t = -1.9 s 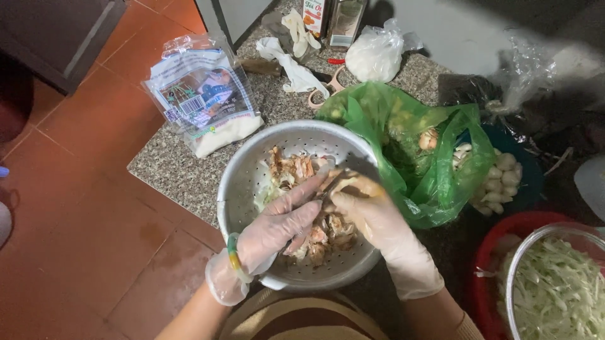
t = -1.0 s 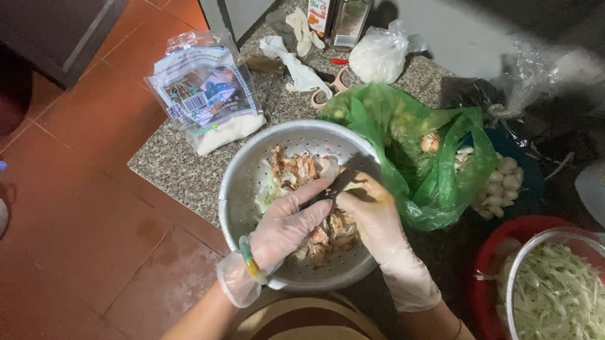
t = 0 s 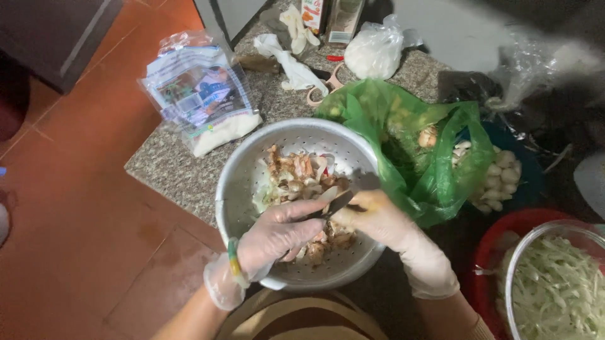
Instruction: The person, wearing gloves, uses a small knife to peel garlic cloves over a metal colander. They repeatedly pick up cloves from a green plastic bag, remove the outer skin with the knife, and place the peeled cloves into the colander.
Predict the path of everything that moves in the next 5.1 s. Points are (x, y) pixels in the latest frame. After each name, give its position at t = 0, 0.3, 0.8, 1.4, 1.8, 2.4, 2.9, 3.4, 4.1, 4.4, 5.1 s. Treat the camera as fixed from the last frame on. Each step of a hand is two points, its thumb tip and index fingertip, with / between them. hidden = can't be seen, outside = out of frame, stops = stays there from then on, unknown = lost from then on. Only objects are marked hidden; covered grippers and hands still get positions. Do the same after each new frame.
small dark-bladed knife: (331, 208) (318, 183) (274, 214) (302, 193) (327, 194) (318, 195) (308, 193) (255, 202) (324, 207) (319, 199) (309, 200)
slender garlic clove: (338, 213) (307, 277) hidden hidden hidden hidden hidden hidden hidden hidden hidden
round garlic clove: hidden hidden hidden (335, 179) (337, 183) (327, 191) (321, 196) (336, 197) (331, 209) (325, 211) (340, 196)
left hand: (313, 229)/(320, 209) (307, 207)/(312, 191) (283, 189)/(280, 164) (300, 206)/(301, 186) (323, 212)/(324, 183) (314, 206)/(316, 199) (304, 198)/(306, 204) (266, 175)/(270, 170) (326, 219)/(325, 202) (318, 207)/(312, 205) (314, 206)/(320, 196)
right hand: (328, 218)/(326, 212) (308, 280)/(300, 274) (436, 165)/(442, 155) (325, 200)/(335, 164) (334, 194)/(343, 170) (316, 203)/(329, 185) (324, 197)/(318, 185) (330, 210)/(322, 188) (323, 211)/(324, 206) (310, 224)/(313, 219) (333, 205)/(341, 184)

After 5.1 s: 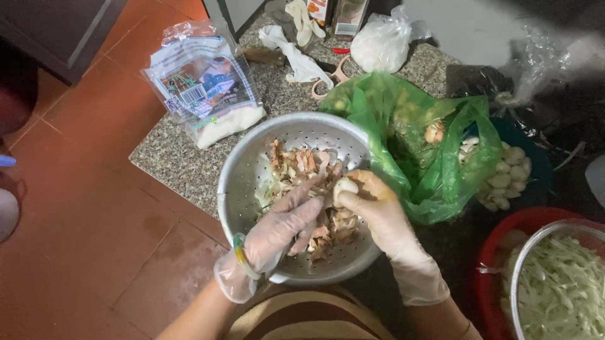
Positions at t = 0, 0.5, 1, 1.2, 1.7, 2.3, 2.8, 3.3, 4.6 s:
small dark-bladed knife: (313, 194) (320, 192) (324, 191) (296, 181) (333, 193) (296, 197) (285, 199) (306, 206) (361, 176)
round garlic clove: (344, 190) (341, 192) (343, 191) (350, 198) (350, 192) (346, 186) (510, 151) hidden hidden
left hand: (318, 199)/(324, 190) (312, 194)/(330, 178) (322, 197)/(335, 178) (295, 183)/(309, 169) (326, 209)/(340, 185) (303, 185)/(320, 169) (292, 190)/(294, 179) (309, 214)/(307, 190) (366, 181)/(365, 153)
right hand: (337, 199)/(346, 178) (337, 199)/(340, 179) (333, 199)/(341, 177) (344, 206)/(347, 187) (339, 201)/(346, 180) (343, 197)/(340, 170) (490, 157)/(504, 139) (392, 137)/(389, 118) (372, 179)/(367, 154)

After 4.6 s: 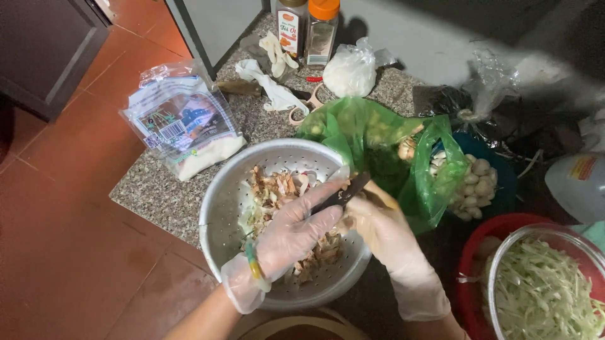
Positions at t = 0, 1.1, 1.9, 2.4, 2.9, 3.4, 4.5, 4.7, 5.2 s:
small dark-bladed knife: (337, 198) (319, 205) (318, 213) (299, 204) (265, 217) (303, 213) (297, 204) (298, 200) (286, 212)
small garlic clove: (348, 194) (324, 195) (320, 203) (314, 201) (324, 195) (322, 206) (321, 208) (319, 206) (329, 193)
left hand: (340, 203)/(340, 176) (316, 220)/(318, 188) (318, 227)/(314, 217) (291, 205)/(291, 211) (268, 197)/(278, 194) (295, 213)/(319, 201) (298, 208)/(305, 193) (296, 209)/(303, 193) (295, 214)/(291, 192)
right hand: (347, 200)/(343, 175) (319, 212)/(323, 190) (326, 219)/(327, 206) (316, 212)/(321, 188) (324, 208)/(322, 190) (322, 214)/(318, 200) (322, 209)/(318, 200) (318, 214)/(316, 197) (331, 196)/(332, 184)

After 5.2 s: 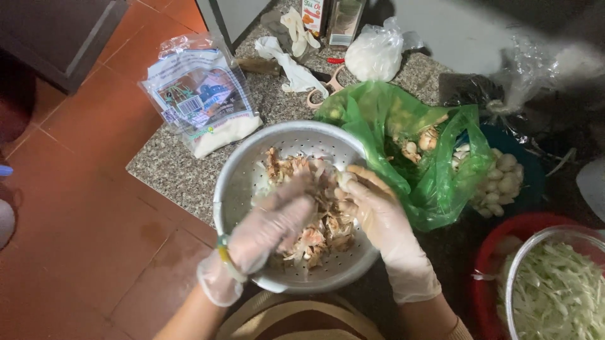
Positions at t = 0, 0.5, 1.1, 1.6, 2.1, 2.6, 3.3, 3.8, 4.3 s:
small dark-bladed knife: (302, 196) (328, 194) (308, 194) (324, 199) (322, 198) (316, 193) (296, 181) (295, 181) (297, 193)
small garlic clove: (346, 179) (339, 188) (342, 189) (339, 189) (338, 191) (338, 189) (396, 176) (541, 175) (531, 168)
left hand: (313, 198)/(307, 176) (333, 204)/(333, 190) (312, 195)/(314, 173) (324, 207)/(334, 186) (323, 204)/(332, 189) (320, 199)/(324, 178) (296, 187)/(298, 168) (297, 185)/(300, 164) (297, 198)/(300, 175)
right hand: (348, 183)/(349, 171) (328, 201)/(334, 191) (348, 187)/(337, 181) (340, 198)/(333, 185) (339, 197)/(332, 189) (338, 197)/(328, 179) (405, 188)/(396, 170) (529, 158)/(511, 174) (405, 160)/(404, 152)

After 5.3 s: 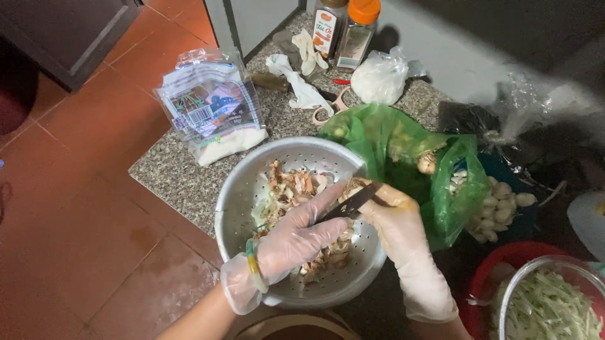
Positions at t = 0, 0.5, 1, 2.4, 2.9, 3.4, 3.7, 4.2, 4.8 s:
small dark-bladed knife: (342, 209) (333, 206) (317, 201) (323, 206) (302, 196) (323, 212) (309, 205) (324, 220) (295, 195)
plump garlic clove: (354, 196) (342, 195) (334, 198) (347, 204) (353, 201) (342, 210) (342, 216) (343, 215) (331, 234)
left hand: (343, 224)/(344, 185) (337, 222)/(335, 209) (322, 195)/(319, 202) (321, 211)/(331, 199) (311, 195)/(315, 182) (321, 215)/(340, 205) (309, 204)/(322, 193) (327, 226)/(337, 210) (302, 195)/(306, 178)
right hand: (354, 197)/(355, 181) (346, 202)/(349, 190) (327, 197)/(334, 186) (343, 215)/(344, 188) (352, 211)/(350, 186) (342, 218)/(342, 194) (349, 226)/(351, 187) (344, 216)/(340, 199) (338, 239)/(327, 207)

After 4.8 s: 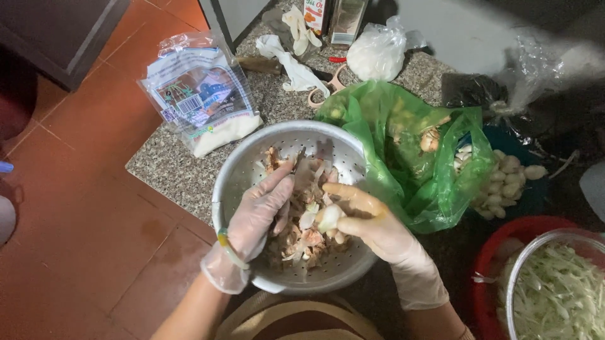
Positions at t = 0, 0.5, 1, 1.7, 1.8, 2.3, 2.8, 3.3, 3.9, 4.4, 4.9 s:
small dark-bladed knife: (288, 181) (326, 206) (334, 209) (363, 220) (315, 180) (307, 186) (304, 193) (305, 196) (333, 186) (391, 183) (414, 168)
plump garlic clove: (330, 218) (337, 191) (329, 216) (368, 231) (393, 254) hidden hidden hidden hidden hidden hidden
unpeeled garlic clove: hidden hidden hidden hidden hidden hidden hidden hidden (420, 149) (406, 166) (430, 167)
left hand: (295, 180)/(300, 163) (323, 218)/(332, 184) (329, 216)/(330, 217) (355, 228)/(352, 217) (317, 194)/(314, 186) (309, 195)/(300, 164) (305, 206)/(303, 184) (305, 210)/(298, 174) (336, 194)/(346, 173) (393, 197)/(396, 164) (412, 190)/(419, 162)
right hand: (337, 224)/(325, 191) (342, 197)/(333, 182) (326, 218)/(331, 209) (368, 249)/(368, 237) (392, 258)/(392, 246) (416, 158)/(415, 163) (382, 128)/(375, 135) (393, 147)/(378, 128) (428, 143)/(423, 127) (394, 171)/(401, 163) (420, 175)/(426, 162)

